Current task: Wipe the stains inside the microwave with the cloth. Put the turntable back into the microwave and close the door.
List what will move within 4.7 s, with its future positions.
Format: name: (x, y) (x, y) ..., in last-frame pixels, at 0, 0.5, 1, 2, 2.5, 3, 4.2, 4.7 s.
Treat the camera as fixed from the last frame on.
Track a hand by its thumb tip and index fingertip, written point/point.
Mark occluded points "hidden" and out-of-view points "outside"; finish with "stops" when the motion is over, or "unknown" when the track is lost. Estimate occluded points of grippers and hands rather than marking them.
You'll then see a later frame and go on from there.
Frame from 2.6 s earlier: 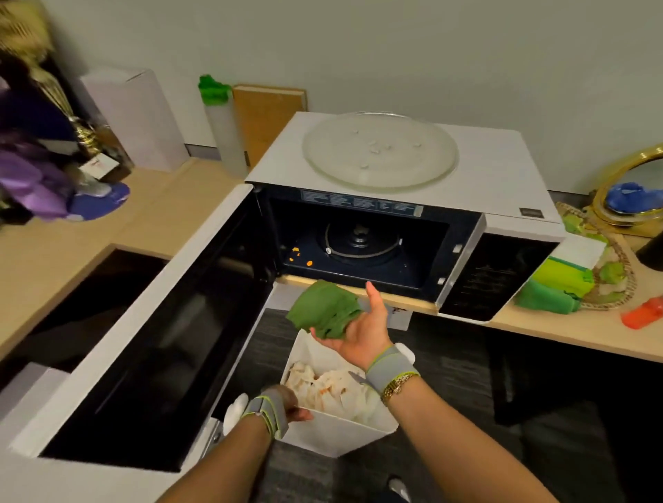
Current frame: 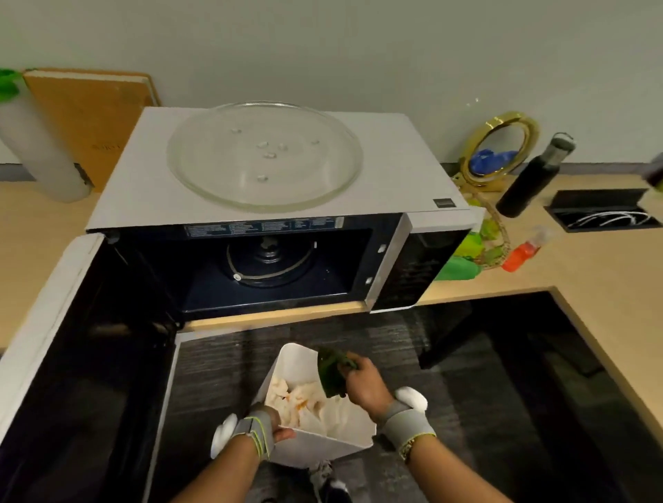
dark green cloth: (333, 370) (466, 321) (510, 258) (492, 266) stops
white waste bin with tissues: (314, 409) (409, 405) (447, 383) (440, 395) (361, 425) (309, 384) (303, 386) (303, 386)
left hand: (272, 415)/(261, 390) (375, 425)/(369, 417) (421, 406)/(422, 399) (412, 417)/(415, 415) (335, 460)/(338, 456) (287, 413)/(288, 410) (284, 346)/(288, 351) (262, 247)/(272, 273)
right hand: (341, 367)/(328, 369) (473, 326)/(463, 318) (523, 244)/(516, 244) (448, 359)/(434, 348) (398, 426)/(395, 427) (310, 416)/(329, 423) (341, 350)/(330, 354) (349, 266)/(338, 275)

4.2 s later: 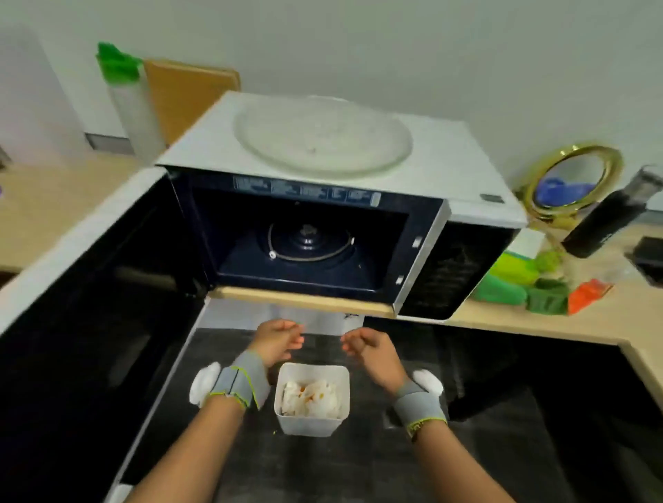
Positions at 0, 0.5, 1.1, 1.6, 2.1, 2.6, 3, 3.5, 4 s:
round glass turntable: (323, 135) (323, 135) (323, 143) (320, 146) (321, 131) (322, 230) (302, 336) (292, 303) (293, 282)
left hand: (301, 326)/(303, 329) (293, 194)/(297, 216) (258, 115)/(230, 104) (255, 116)/(232, 122) (247, 75)/(223, 73) (215, 174)/(185, 175) (207, 316)/(167, 306) (225, 278)/(195, 280) (233, 268)/(210, 272)
right hand: (358, 347)/(344, 347) (375, 240)/(362, 246) (386, 142)/(408, 140) (391, 147)/(409, 159) (405, 141)/(431, 152) (425, 241)/(442, 256) (405, 336)/(418, 350) (366, 313)/(379, 329) (361, 284)/(375, 290)

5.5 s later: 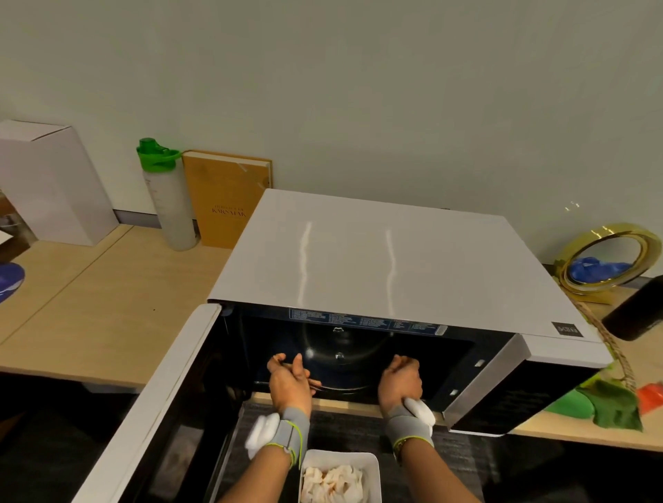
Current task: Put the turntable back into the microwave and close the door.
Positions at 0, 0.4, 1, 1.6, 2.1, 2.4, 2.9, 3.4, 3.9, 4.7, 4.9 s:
black and white microwave door: (171, 420) (171, 420) (171, 420) (171, 420) (171, 420) (171, 420) (171, 420) (171, 420) (157, 438) (261, 418) (304, 445)
left hand: (293, 357)/(286, 355) (297, 341)/(291, 341) (300, 347)/(293, 347) (309, 356)/(280, 362) (317, 375)/(299, 364) (316, 377)/(298, 364) (309, 385)/(295, 372) (318, 413)/(318, 401) outside/(117, 452) outside outside
right hand: (400, 358)/(402, 363) (398, 348)/(401, 359) (392, 360)/(404, 364) (383, 358)/(401, 337) (378, 361)/(395, 342) (377, 364)/(395, 342) (379, 381)/(389, 359) (389, 441)/(380, 432) outside outside outside

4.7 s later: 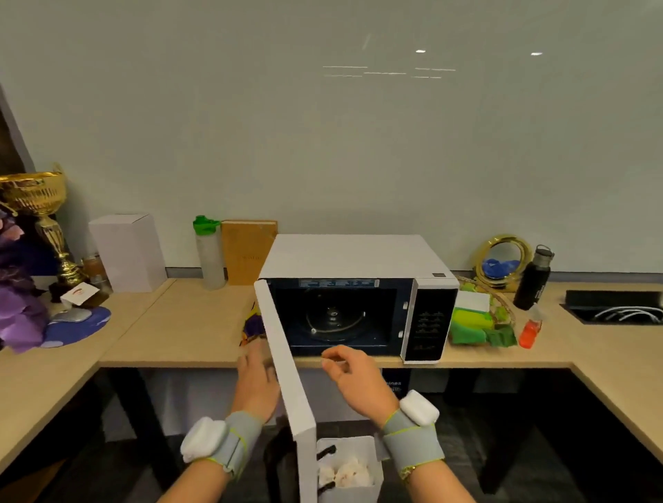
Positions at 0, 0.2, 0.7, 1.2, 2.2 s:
black and white microwave door: (285, 379) (316, 382) (343, 342) (337, 335) (338, 333)
left hand: (269, 369)/(264, 337) (321, 340)/(322, 318) (355, 273)/(334, 254) (347, 267)/(338, 251) (353, 265)/(337, 259)
right hand: (322, 357)/(319, 350) (354, 348)/(353, 341) (385, 294)/(389, 305) (383, 267)/(386, 274) (382, 262)/(383, 266)

